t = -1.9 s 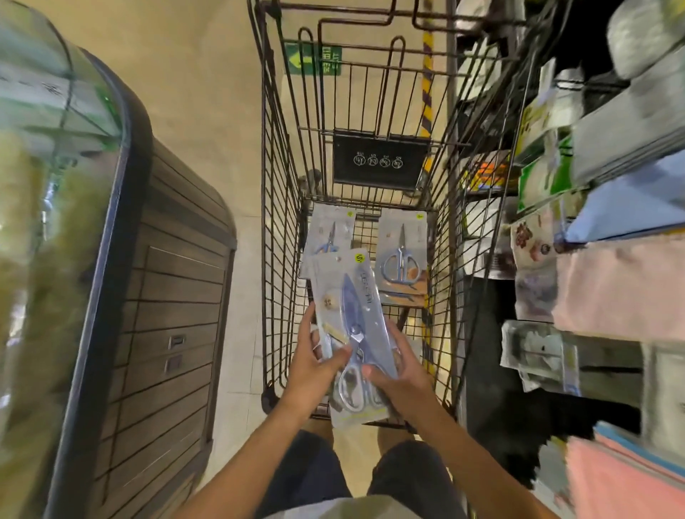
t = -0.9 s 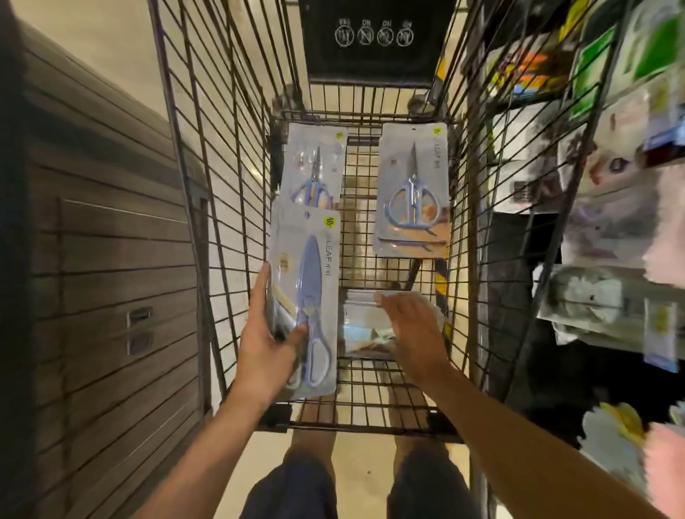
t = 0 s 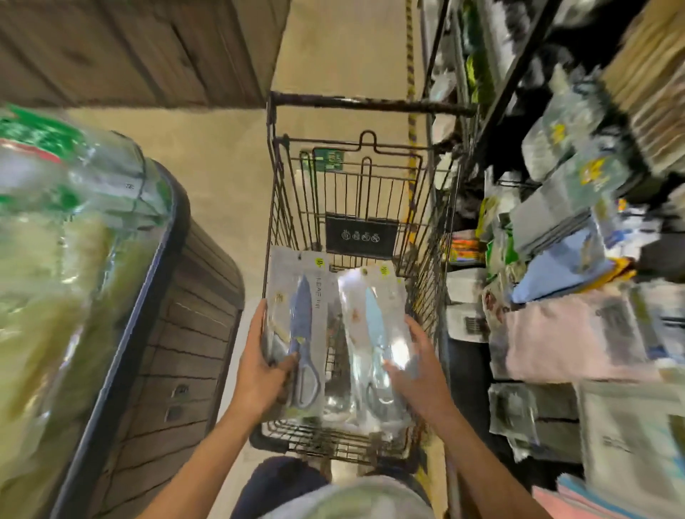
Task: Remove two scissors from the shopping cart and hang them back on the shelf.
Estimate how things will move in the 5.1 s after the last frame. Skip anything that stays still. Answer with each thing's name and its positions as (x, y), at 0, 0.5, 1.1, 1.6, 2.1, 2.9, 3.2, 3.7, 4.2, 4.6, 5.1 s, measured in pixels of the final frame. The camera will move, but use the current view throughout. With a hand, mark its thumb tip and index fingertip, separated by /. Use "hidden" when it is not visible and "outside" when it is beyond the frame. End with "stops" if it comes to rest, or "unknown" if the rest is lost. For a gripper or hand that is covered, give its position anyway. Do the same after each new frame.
dark blue scissors pack: (299, 330) (288, 302) (302, 349) outside hidden hidden hidden hidden hidden hidden hidden
light blue scissors pack: (377, 345) (376, 338) (375, 480) outside hidden hidden hidden hidden hidden hidden hidden
left hand: (297, 352)/(266, 301) (280, 327)/(247, 261) (266, 382)/(270, 302) outside unknown
right hand: (385, 367)/(402, 321) (374, 371)/(425, 324) (352, 514)/(434, 500) unknown

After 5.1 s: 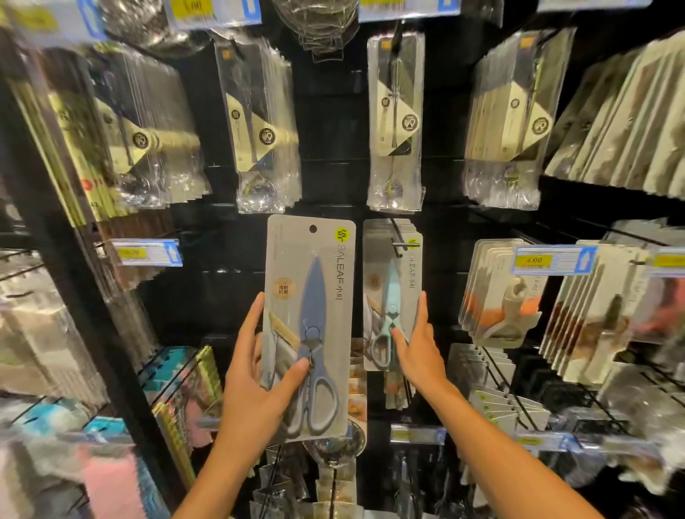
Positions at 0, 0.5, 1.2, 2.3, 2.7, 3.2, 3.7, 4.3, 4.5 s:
dark blue scissors pack: (310, 324) (330, 327) (382, 355) (391, 321) (386, 298) (388, 289) (388, 289) hidden hidden
left hand: (309, 362)/(266, 297) (330, 370)/(285, 305) (389, 395)/(348, 315) (395, 349)/(365, 292) (393, 323)/(370, 273) (331, 376)/(327, 336) outside/(173, 516) outside outside
right hand: (393, 328)/(426, 292) (388, 349)/(399, 302) (425, 371)/(435, 322) (413, 347)/(435, 303) (397, 326)/(424, 281) (393, 381)/(389, 349) (249, 513)/(232, 478) outside outside

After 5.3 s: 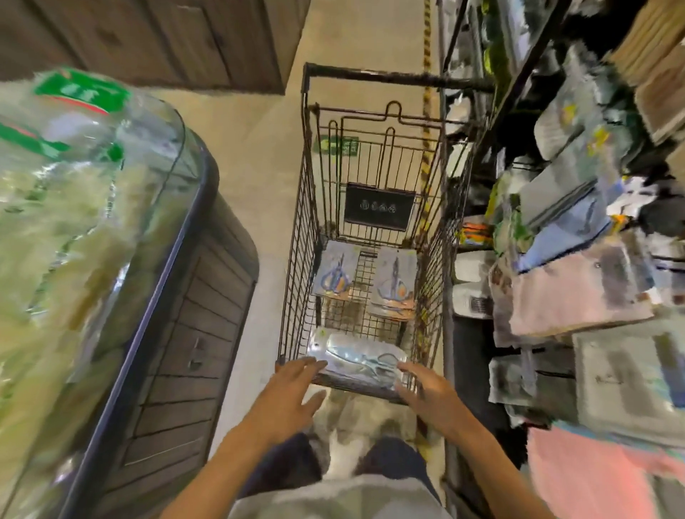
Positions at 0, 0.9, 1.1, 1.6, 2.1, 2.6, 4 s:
light blue scissors pack: (356, 357) (356, 357) (356, 357) (353, 351) (356, 313) (336, 309) (336, 253)
light blue scissors pack: hidden hidden hidden hidden (327, 322) (365, 336) (391, 287)
left hand: (323, 392)/(324, 360) (335, 346)/(329, 339) (337, 357)/(336, 342) (331, 359)/(330, 342) (340, 330)/(341, 314) (333, 327)/(321, 289) (337, 272)/(314, 226)
right hand: (392, 387)/(395, 368) (374, 366)/(377, 344) (362, 368)/(373, 339) (367, 358)/(366, 338) (372, 326)/(377, 309) (356, 342)/(359, 322) (392, 300)/(409, 267)

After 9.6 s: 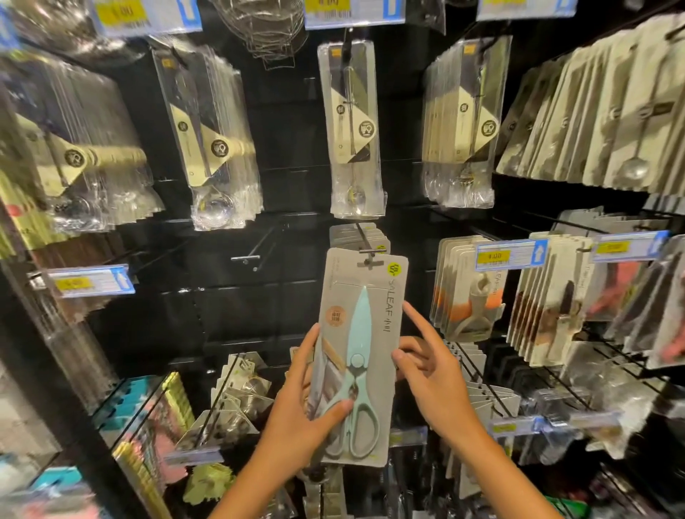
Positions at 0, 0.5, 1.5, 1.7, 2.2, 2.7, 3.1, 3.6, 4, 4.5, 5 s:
light blue scissors pack: (359, 355) (369, 354) (368, 302) (367, 302) (367, 302) hidden hidden hidden hidden hidden hidden
left hand: (358, 403)/(319, 325) (365, 401)/(330, 326) (361, 347)/(341, 299) (350, 355)/(338, 311) outside/(190, 456) outside unknown
right hand: (395, 350)/(406, 304) (406, 342)/(410, 297) (375, 332)/(399, 279) (385, 343)/(398, 304) (245, 481)/(232, 442) outside outside outside outside outside outside

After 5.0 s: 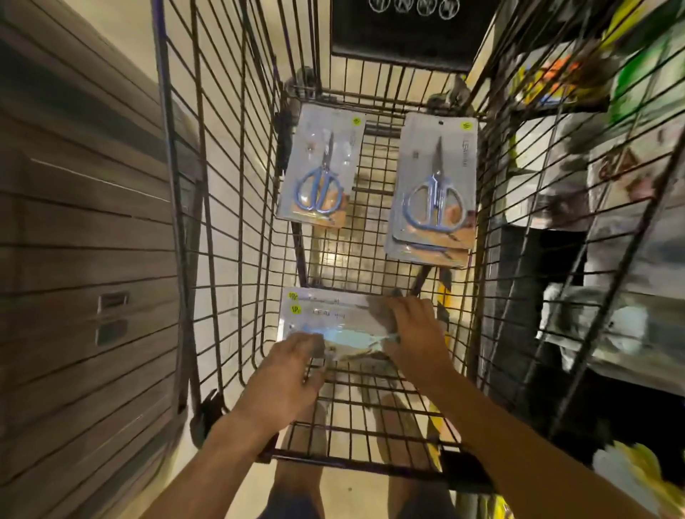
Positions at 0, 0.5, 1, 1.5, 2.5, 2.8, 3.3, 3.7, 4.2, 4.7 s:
light blue scissors pack: (348, 330) (349, 317) (354, 286) (303, 290) (275, 259) hidden hidden hidden hidden hidden
dark blue scissors pack: hidden hidden hidden (364, 322) (429, 300) hidden hidden hidden hidden hidden
left hand: (322, 370)/(327, 339) (327, 353)/(323, 305) (348, 311)/(313, 248) (305, 315)/(275, 245) (276, 317)/(169, 163) unknown
right hand: (387, 348)/(387, 305) (387, 330)/(378, 276) (364, 308)/(395, 256) (378, 333)/(389, 290) (440, 377)/(447, 274) unknown

